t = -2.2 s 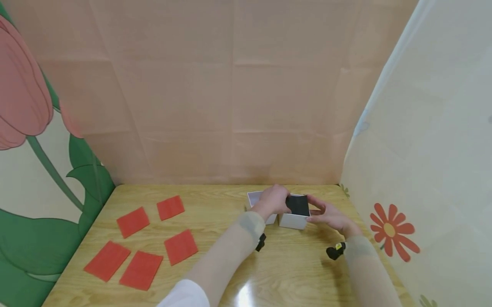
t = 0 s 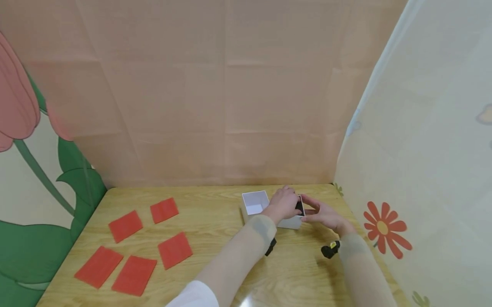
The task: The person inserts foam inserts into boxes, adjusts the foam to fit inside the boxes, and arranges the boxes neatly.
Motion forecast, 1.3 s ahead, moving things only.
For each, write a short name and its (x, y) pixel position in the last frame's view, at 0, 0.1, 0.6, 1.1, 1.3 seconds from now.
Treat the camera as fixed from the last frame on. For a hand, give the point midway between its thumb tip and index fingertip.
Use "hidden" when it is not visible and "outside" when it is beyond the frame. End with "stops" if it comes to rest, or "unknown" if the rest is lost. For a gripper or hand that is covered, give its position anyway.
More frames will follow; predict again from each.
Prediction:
left hand: (309, 208) (309, 208) (309, 208) (301, 206) (297, 207)

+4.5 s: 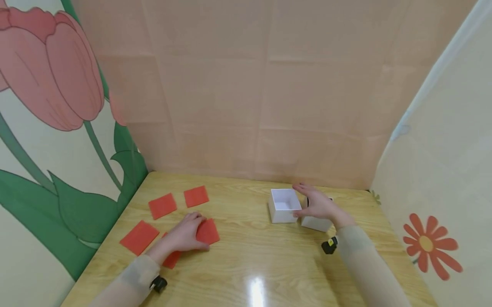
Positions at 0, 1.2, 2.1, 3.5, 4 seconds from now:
red foam square: (207, 232) (205, 232) (202, 235) (274, 200) (280, 200)
left hand: (217, 233) (214, 233) (212, 234) (284, 200) (289, 200)

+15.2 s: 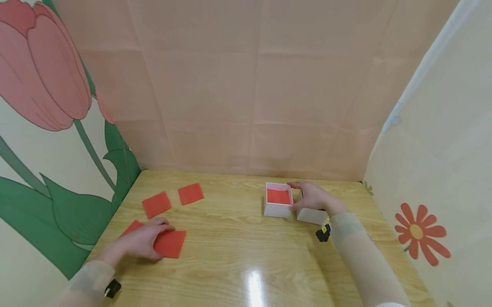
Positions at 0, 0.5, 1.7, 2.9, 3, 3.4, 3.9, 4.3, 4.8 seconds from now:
red foam square: (169, 244) (179, 237) (235, 210) (275, 193) (276, 193) (279, 193) stops
left hand: (179, 244) (188, 237) (244, 209) (282, 192) (283, 191) (288, 193) (288, 193) (288, 192) (281, 191)

